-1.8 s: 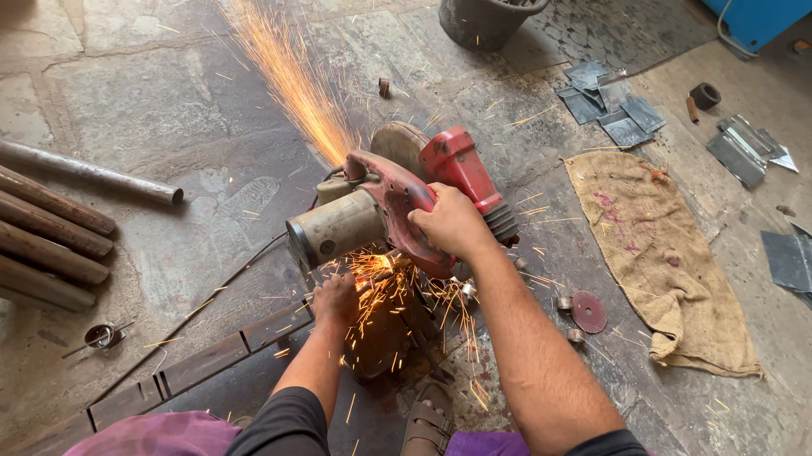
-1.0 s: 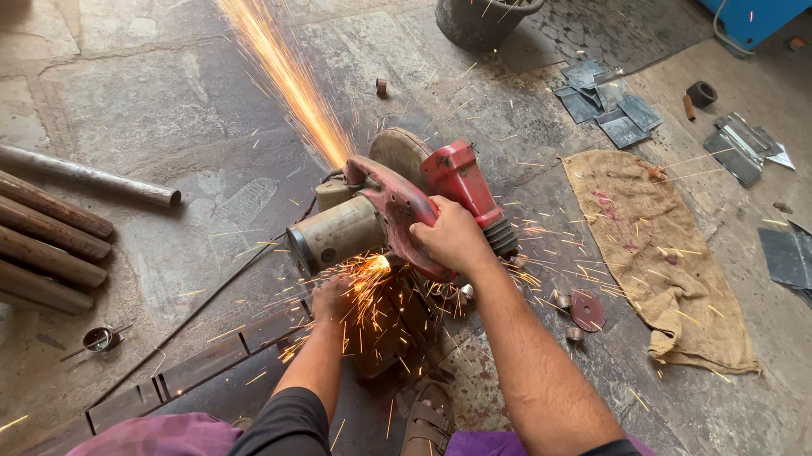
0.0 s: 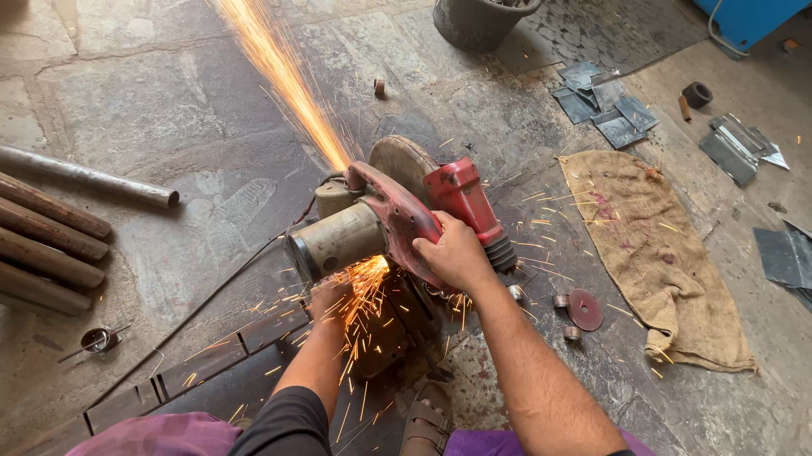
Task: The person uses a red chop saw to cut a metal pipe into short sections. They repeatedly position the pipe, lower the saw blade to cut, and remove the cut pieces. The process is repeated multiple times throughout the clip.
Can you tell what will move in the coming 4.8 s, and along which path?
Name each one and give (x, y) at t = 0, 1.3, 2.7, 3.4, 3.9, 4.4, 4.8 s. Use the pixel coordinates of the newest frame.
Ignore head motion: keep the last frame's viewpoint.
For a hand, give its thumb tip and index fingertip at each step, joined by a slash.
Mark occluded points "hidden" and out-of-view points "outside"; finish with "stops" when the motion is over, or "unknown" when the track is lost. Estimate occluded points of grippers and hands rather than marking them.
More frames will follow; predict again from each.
red chop saw: (398, 225) (402, 227) (390, 185) (385, 192) (391, 207) (393, 213) (393, 215)
left hand: (345, 293)/(345, 286) (346, 275)/(348, 279) (360, 288)/(350, 285) (361, 291)/(351, 286) (368, 288)/(353, 287) stops
right hand: (416, 241)/(421, 219) (420, 249)/(426, 227) (389, 163)/(397, 163) (390, 174)/(393, 175) (399, 197)/(399, 198) (403, 208)/(402, 203) (402, 209)/(406, 203)

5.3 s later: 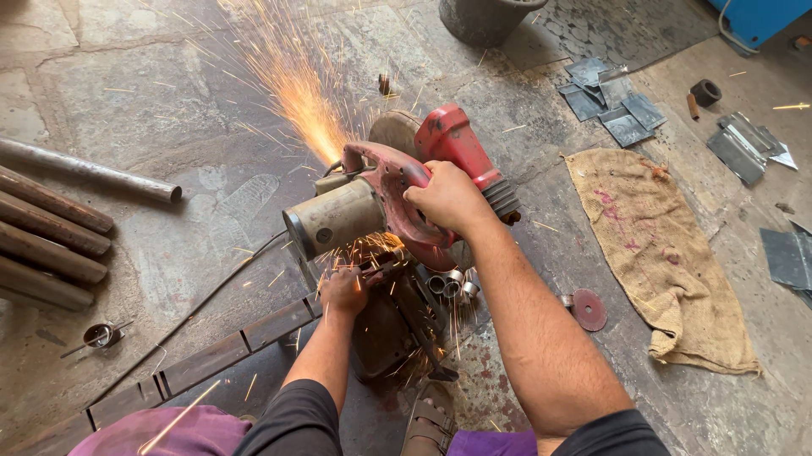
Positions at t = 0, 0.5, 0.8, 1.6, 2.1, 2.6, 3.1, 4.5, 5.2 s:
red chop saw: (398, 201) (399, 204) (399, 204) (401, 206) (403, 209) (404, 210) (406, 211) (406, 216) (408, 209)
left hand: (375, 277)/(358, 278) (369, 281)/(355, 277) (361, 289)/(360, 279) (355, 284)/(356, 277) (359, 280)/(357, 277) (359, 273)/(360, 267) (358, 276)/(354, 273) (366, 271)/(353, 271) (380, 277)/(357, 277)
right hand: (410, 196)/(416, 191) (411, 200)/(416, 194) (411, 202)/(417, 197) (413, 210)/(417, 197) (415, 215)/(421, 197) (417, 219)/(423, 200) (419, 223)/(426, 206) (418, 237)/(425, 216) (421, 218)/(425, 205)

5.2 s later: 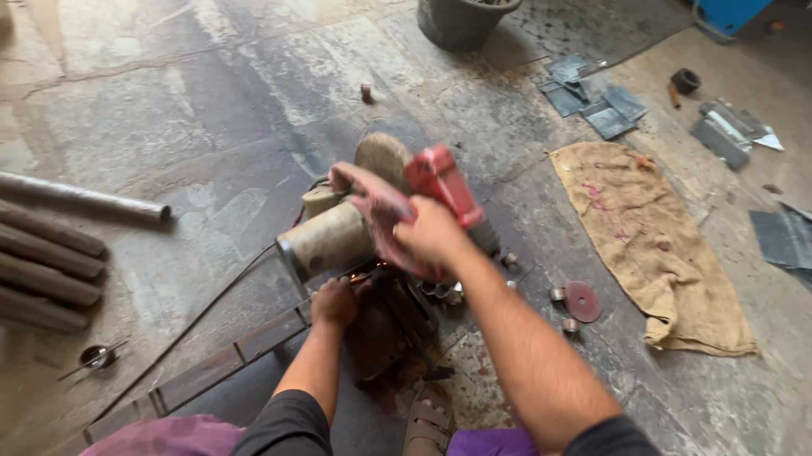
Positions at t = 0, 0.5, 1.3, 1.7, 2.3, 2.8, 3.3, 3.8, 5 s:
red chop saw: (387, 220) (380, 183) (378, 182) (377, 186) (378, 189) (378, 183) (385, 181) (404, 177) (431, 186)
red-handled pliers: hidden (370, 282) (391, 286) (418, 320) (427, 296) (398, 318) (376, 338) (376, 349) (376, 349)
short metal pipe stub: hidden (393, 251) (403, 258) (446, 305) hidden hidden hidden hidden hidden
long rusty metal pipe: (35, 312) (35, 312) (35, 312) (35, 312) (35, 312) (35, 312) (35, 312) (35, 312) outside
left hand: (368, 286)/(345, 288) (374, 279)/(354, 281) (384, 313)/(385, 299) (397, 339)/(406, 331) (417, 312)/(410, 294) (401, 325)/(399, 312) (360, 366)/(370, 336) (294, 327)/(293, 311) outside
right hand: (401, 228)/(405, 214) (378, 163)/(385, 162) (376, 164)/(380, 165) (375, 168)/(381, 168) (377, 172)/(382, 171) (377, 169)/(382, 165) (387, 163)/(391, 161) (411, 158)/(422, 159) (444, 172)/(449, 171)

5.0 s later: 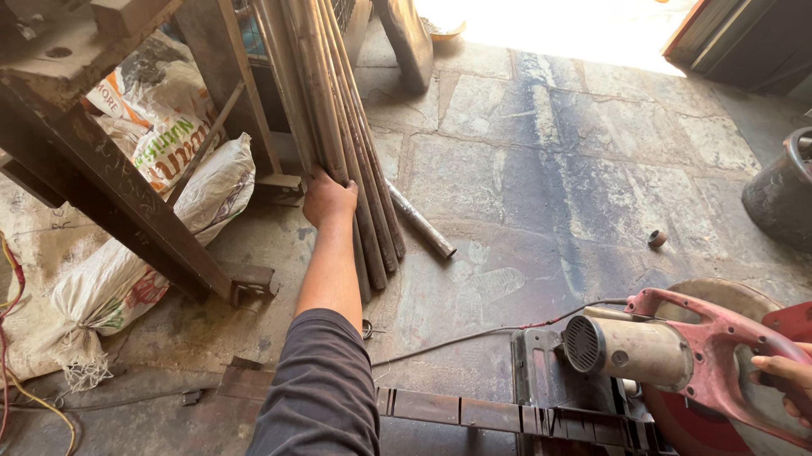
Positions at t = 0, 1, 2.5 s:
red chop saw: (717, 361) (680, 342) (698, 345)
long rusty metal pipe: (320, 146) (769, 339) (491, 422)
left hand: (354, 183)/(317, 171) (411, 304)/(420, 265) (433, 393)/(427, 376)
right hand: (748, 356)/(752, 360) (690, 315)/(695, 323) (717, 319)/(725, 322)

